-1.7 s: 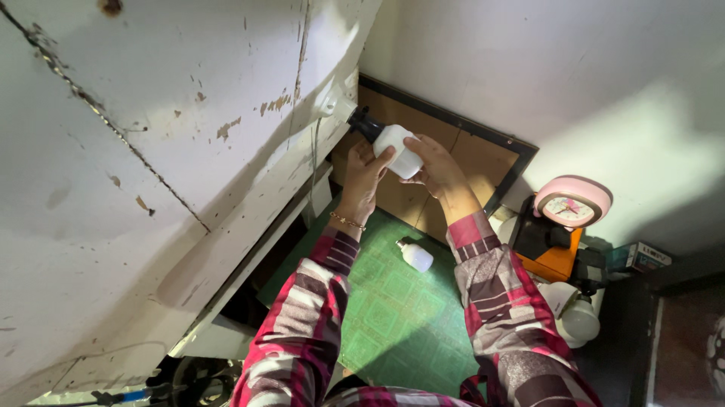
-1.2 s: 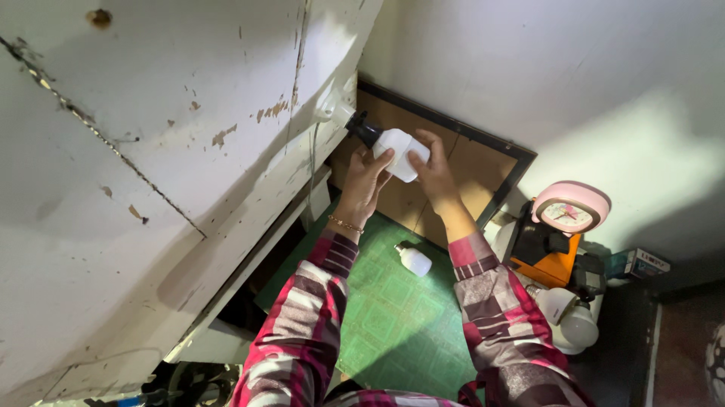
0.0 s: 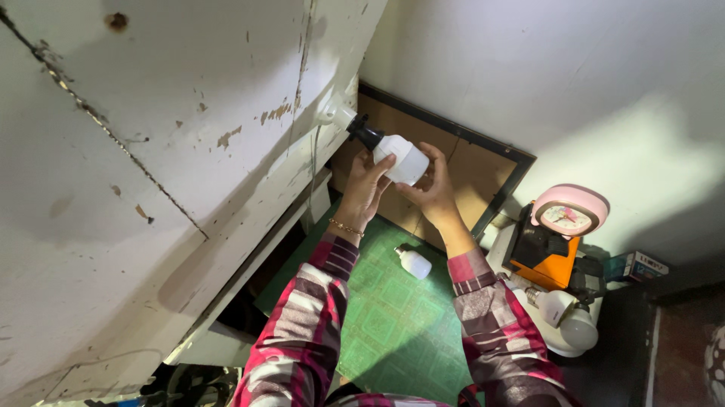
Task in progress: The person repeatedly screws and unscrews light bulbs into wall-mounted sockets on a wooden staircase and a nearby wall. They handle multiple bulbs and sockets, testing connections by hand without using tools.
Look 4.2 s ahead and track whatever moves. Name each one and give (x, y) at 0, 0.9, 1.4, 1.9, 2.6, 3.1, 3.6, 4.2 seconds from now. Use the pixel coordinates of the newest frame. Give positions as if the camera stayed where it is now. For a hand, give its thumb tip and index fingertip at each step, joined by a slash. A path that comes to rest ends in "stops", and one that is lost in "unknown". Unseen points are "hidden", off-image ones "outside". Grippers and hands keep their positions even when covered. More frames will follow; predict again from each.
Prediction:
white LED bulb: (400, 158) (401, 170) (399, 215) (393, 273) (392, 279) (392, 283) stops
left hand: (391, 158)/(380, 144) (390, 167)/(380, 151) (393, 217)/(384, 200) (390, 272)/(379, 266) (394, 276)/(389, 271) (391, 279)/(375, 273) (398, 250)/(390, 248) (405, 242)/(396, 242)
right hand: (399, 185)/(421, 145) (408, 185)/(415, 158) (407, 230)/(409, 207) (397, 281)/(401, 270) (393, 283)/(402, 272) (404, 279)/(415, 272) (413, 269)/(432, 251) (412, 268)/(425, 252)

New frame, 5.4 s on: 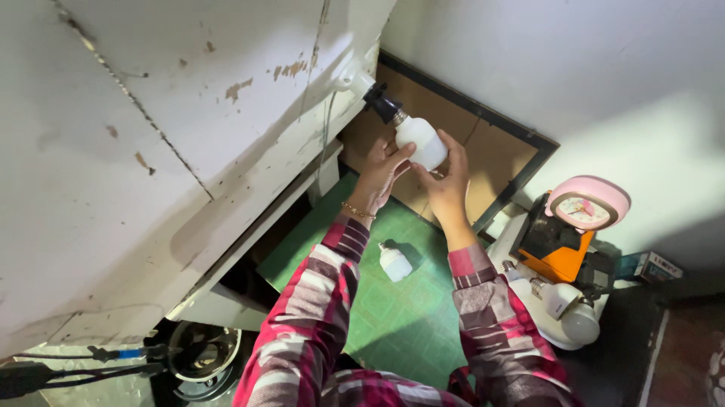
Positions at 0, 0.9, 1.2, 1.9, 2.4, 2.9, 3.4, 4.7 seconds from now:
left hand: (411, 146)/(406, 128) (414, 142)/(400, 123) (409, 140)/(399, 126) (409, 141)/(398, 124) (408, 142)/(397, 125) (406, 141)/(396, 124) (405, 137)/(399, 124) (403, 132)/(397, 126)
right hand: (414, 165)/(439, 131) (429, 152)/(442, 128) (445, 136)/(436, 129) (451, 136)/(430, 132) (448, 135)/(434, 128) (422, 151)/(434, 125) (405, 149)/(425, 112) (406, 141)/(425, 110)

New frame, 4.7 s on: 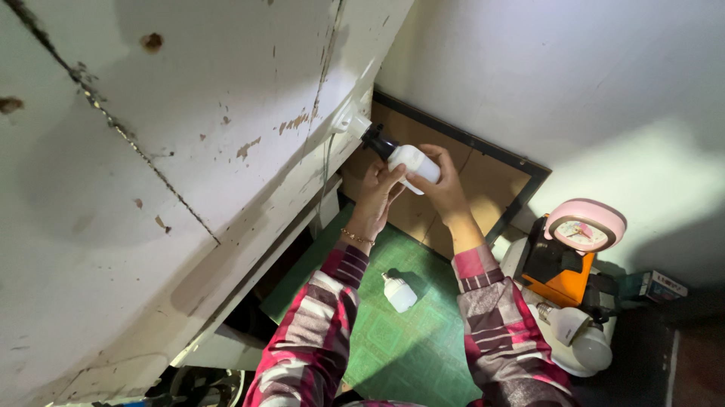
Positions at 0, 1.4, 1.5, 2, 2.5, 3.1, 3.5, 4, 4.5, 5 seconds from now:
white LED bulb: (413, 167) (413, 169) (413, 169) (415, 164) (410, 169) (411, 170) (413, 171) (412, 171) (414, 173) (423, 180)
left hand: (401, 167)/(395, 161) (403, 168)/(395, 159) (402, 169)/(395, 158) (402, 167)/(397, 157) (403, 168)/(398, 156) (405, 169)/(397, 156) (405, 170)/(397, 156) (403, 170)/(396, 156) (405, 171)/(396, 156) (411, 179)/(403, 157)
right hand: (405, 177)/(420, 146) (419, 163)/(416, 154) (419, 162)/(416, 154) (407, 175)/(424, 153) (432, 165)/(422, 161) (432, 172)/(427, 160) (427, 182)/(431, 159) (417, 193)/(433, 160) (419, 189)/(432, 162) (416, 207)/(442, 169)

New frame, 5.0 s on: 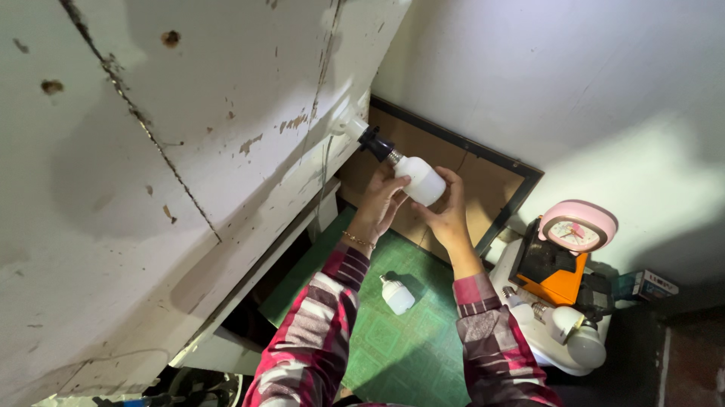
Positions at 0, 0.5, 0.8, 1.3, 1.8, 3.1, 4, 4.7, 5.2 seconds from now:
right hand: (412, 207)/(438, 170) (415, 200)/(435, 166) (411, 194)/(430, 161) (428, 176)/(433, 160) (410, 193)/(432, 160) (440, 174)/(424, 165) (419, 186)/(431, 158) (407, 189)/(428, 155) (421, 175)/(426, 153)

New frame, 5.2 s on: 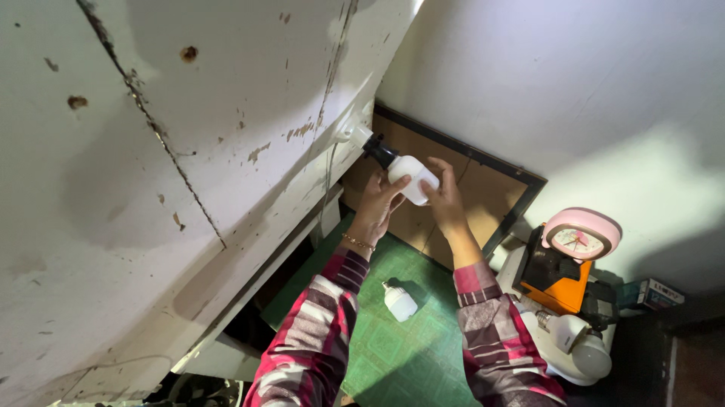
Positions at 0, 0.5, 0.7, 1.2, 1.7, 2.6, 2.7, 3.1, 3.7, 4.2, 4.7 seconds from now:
white LED bulb: (412, 179) (413, 177) (414, 177) (414, 175) (413, 176) (416, 158) (416, 158) (416, 158) hidden hidden hidden
left hand: (407, 179)/(396, 167) (405, 179)/(394, 165) (406, 178)/(396, 164) (405, 177)/(395, 165) (407, 173)/(397, 164) (326, 294)/(322, 276) (311, 311)/(308, 293) outside outside outside outside
right hand: (424, 183)/(429, 161) (441, 169)/(421, 169) (409, 194)/(428, 160) (407, 186)/(424, 160) (411, 182)/(419, 164) (349, 272)/(342, 255) (336, 287)/(327, 270) outside/(207, 387) outside outside outside

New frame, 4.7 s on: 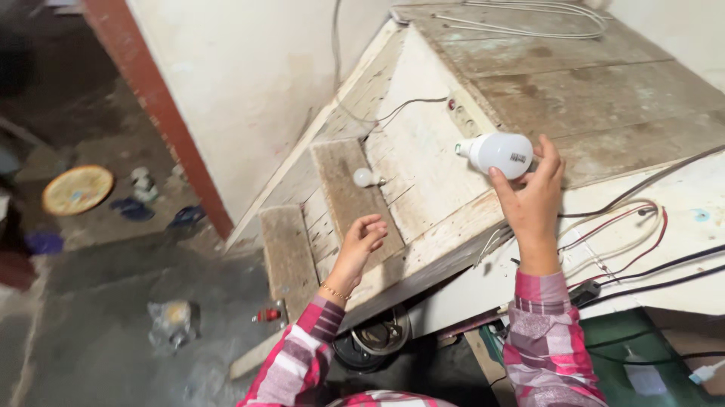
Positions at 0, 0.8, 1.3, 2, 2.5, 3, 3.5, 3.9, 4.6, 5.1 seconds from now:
large grey-white LED bulb: (502, 155) (492, 146) (491, 142) (489, 142) (486, 142) (487, 148) (489, 147) (487, 143) stops
left hand: (379, 229)/(379, 218) (463, 154)/(472, 155) (464, 152)/(471, 156) (462, 152)/(470, 156) (464, 154)/(467, 157) (463, 155)/(467, 157) (462, 157)/(465, 160) (464, 158)/(468, 162) stops
right hand: (492, 173)/(546, 137) (471, 162)/(518, 132) (482, 160)/(522, 131) (483, 164)/(522, 132) (481, 158)/(516, 133) (483, 159)/(517, 136) (482, 159)/(520, 132) (472, 159)/(520, 125) (471, 166)/(505, 123) (481, 171)/(503, 127)

